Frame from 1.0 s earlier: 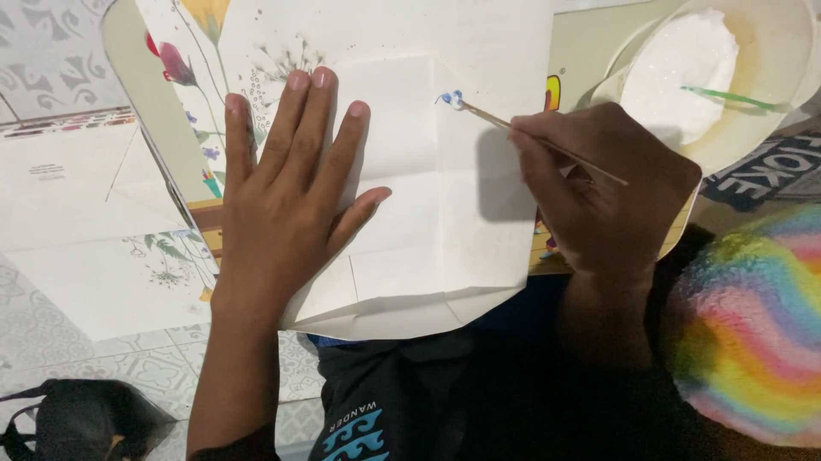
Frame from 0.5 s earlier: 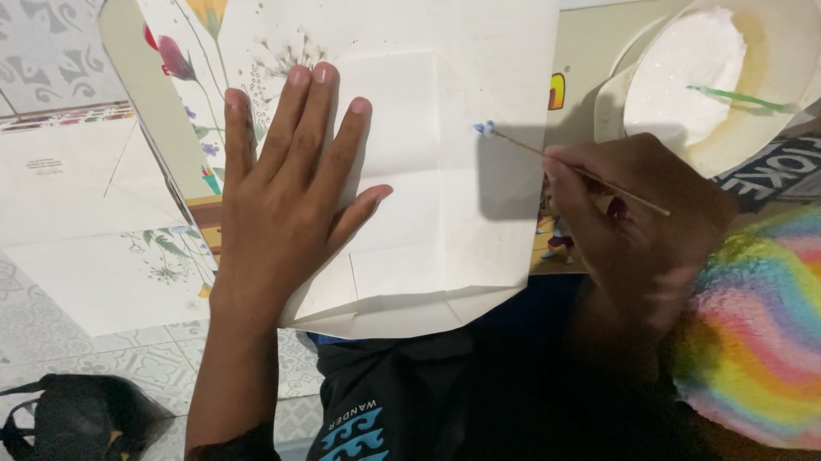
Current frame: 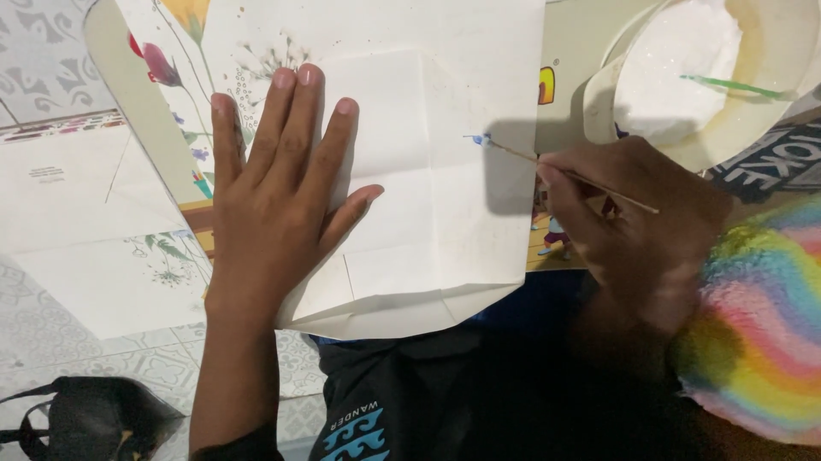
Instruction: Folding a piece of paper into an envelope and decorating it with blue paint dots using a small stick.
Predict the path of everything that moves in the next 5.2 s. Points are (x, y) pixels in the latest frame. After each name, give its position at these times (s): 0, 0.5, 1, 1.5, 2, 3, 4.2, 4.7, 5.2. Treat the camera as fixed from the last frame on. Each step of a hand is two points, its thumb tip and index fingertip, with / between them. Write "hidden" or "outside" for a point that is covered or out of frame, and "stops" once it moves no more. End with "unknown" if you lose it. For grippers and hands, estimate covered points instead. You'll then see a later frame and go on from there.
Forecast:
thin wooden stick with blue tip: (564, 174) (571, 169) (573, 165) (569, 168) (568, 175) (749, 130) (742, 122) (649, 150) (554, 179)
folded white floral paper envelope: (363, 149) (361, 145) (358, 146) (359, 147) (354, 150) (372, 143) (378, 152) stops
left hand: (385, 178)/(349, 99) (385, 180)/(346, 100) (383, 179)/(343, 99) (380, 180)/(343, 101) (378, 182)/(339, 102) (380, 186)/(341, 100) (297, 216)/(255, 165) (303, 213)/(250, 165) (294, 227)/(257, 193)
right hand: (546, 177)/(555, 171) (565, 182)/(547, 182) (550, 166)/(563, 164) (548, 183)/(556, 165) (547, 182)/(558, 166) (712, 107)/(745, 104) (749, 121)/(759, 109) (765, 193)/(778, 175) (621, 218)/(577, 205)

